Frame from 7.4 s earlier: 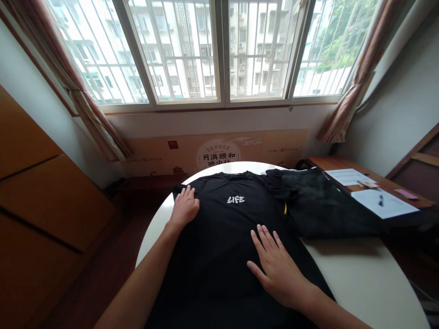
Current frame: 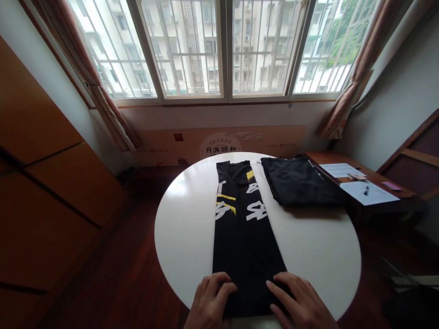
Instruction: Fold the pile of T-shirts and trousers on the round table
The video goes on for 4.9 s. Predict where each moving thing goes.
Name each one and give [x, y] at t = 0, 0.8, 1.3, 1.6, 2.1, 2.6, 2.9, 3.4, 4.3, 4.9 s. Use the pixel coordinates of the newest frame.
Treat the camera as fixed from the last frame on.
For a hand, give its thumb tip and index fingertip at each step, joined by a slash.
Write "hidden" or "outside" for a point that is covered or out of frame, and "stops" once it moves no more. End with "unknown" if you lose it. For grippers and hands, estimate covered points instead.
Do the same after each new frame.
black T-shirt with white and yellow print: [241, 228] [241, 230] [242, 228] [242, 228] [243, 228] [243, 228] [245, 229] [245, 228] [247, 219] [247, 220]
left hand: [213, 313]/[235, 295] [233, 320]/[256, 287] [256, 297]/[263, 294] [244, 308]/[258, 293] [253, 312]/[262, 296] [253, 303]/[263, 309] [253, 311]/[263, 292] [225, 189]/[225, 183] [228, 192]/[217, 184] [228, 193]/[219, 184]
right hand: [278, 300]/[268, 284] [286, 299]/[276, 297] unknown

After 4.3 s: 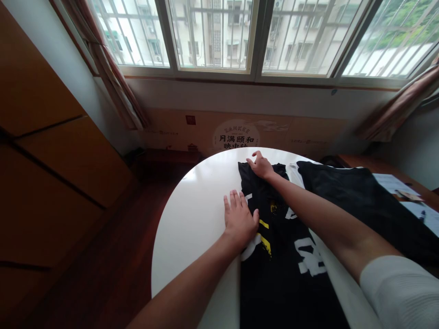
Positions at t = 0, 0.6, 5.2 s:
black T-shirt with white and yellow print: [281, 251] [281, 252] [281, 230]
left hand: [257, 209]/[241, 193] [257, 209]/[243, 192] [253, 178]/[244, 174]
right hand: [249, 161]/[252, 158] [272, 167]/[267, 164] [316, 169]/[317, 151]

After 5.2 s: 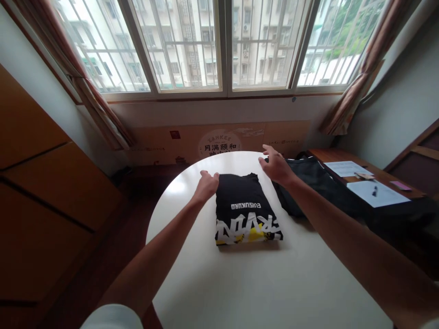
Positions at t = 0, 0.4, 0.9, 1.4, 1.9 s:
black T-shirt with white and yellow print: [245, 210] [241, 207] [247, 237] [248, 236] [255, 234]
left hand: [219, 175]/[215, 173] [241, 208]/[231, 193] [245, 224]/[235, 205] [223, 196]/[217, 186] [236, 194]/[230, 191]
right hand: [259, 161]/[262, 149] [243, 208]/[245, 193] [247, 214]/[247, 199] [253, 191]/[261, 180] [264, 192]/[261, 189]

